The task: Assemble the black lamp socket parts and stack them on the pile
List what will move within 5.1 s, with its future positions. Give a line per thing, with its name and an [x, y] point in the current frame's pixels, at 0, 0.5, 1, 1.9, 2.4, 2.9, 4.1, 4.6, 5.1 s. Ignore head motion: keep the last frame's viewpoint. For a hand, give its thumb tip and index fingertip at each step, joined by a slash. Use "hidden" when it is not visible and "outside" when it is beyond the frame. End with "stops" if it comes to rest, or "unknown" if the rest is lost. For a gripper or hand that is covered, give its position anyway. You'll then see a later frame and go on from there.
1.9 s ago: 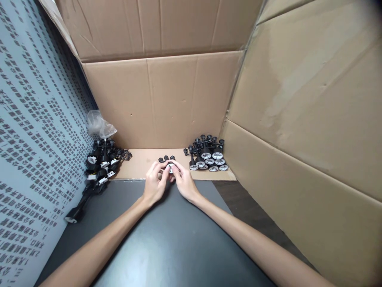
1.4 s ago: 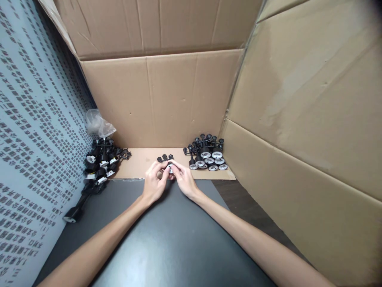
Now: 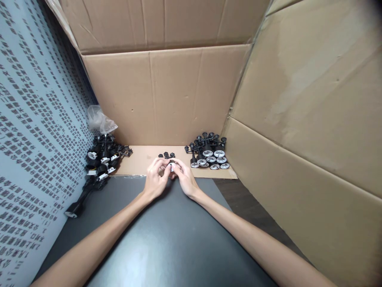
left hand: [170, 165]/[171, 167] [168, 163]/[167, 156] [169, 164]/[170, 156] [169, 164]/[173, 156] [169, 164]/[173, 158] [170, 165]/[174, 162] [167, 163]/[169, 154] [170, 163]/[171, 160] [171, 164]/[172, 162]

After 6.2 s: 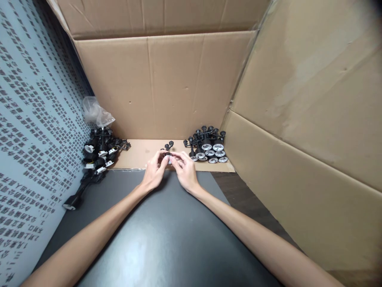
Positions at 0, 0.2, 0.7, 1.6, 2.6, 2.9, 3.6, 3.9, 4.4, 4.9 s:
black three-headed miniature lamp: [168, 151] [169, 152] [167, 150] [167, 150] [184, 132] [210, 126] [213, 132] stops
left hand: [169, 157]/[170, 154] [169, 157]/[170, 155] [167, 156]/[168, 153] [168, 157]/[170, 150] [186, 145]/[193, 130] [210, 136]/[219, 128] [213, 137]/[219, 130] [212, 135]/[215, 125] [120, 139]/[122, 141] [91, 145]/[91, 138]
right hand: [170, 158]/[168, 156] [171, 158]/[169, 156] [170, 156]/[168, 152] [170, 159]/[169, 153] [169, 172]/[164, 172] [167, 174]/[162, 176] [166, 173]/[163, 175] [168, 174]/[164, 176] [170, 175]/[168, 181] [173, 179]/[174, 182]

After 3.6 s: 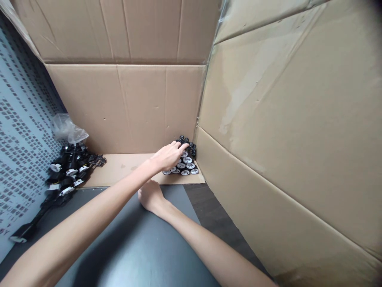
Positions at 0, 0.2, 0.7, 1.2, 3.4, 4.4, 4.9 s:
black three-headed miniature lamp: hidden hidden hidden hidden [90, 151] [137, 170] [133, 172]
left hand: [181, 153]/[187, 145] [179, 151]/[182, 142] [93, 157]/[96, 159] [60, 165]/[60, 157] [96, 150]/[91, 157] unknown
right hand: [140, 190]/[139, 192] [142, 191]/[139, 193] [144, 192]/[142, 198] [147, 195]/[146, 199] [146, 195]/[146, 200] [136, 183]/[143, 182] [140, 176]/[147, 176]

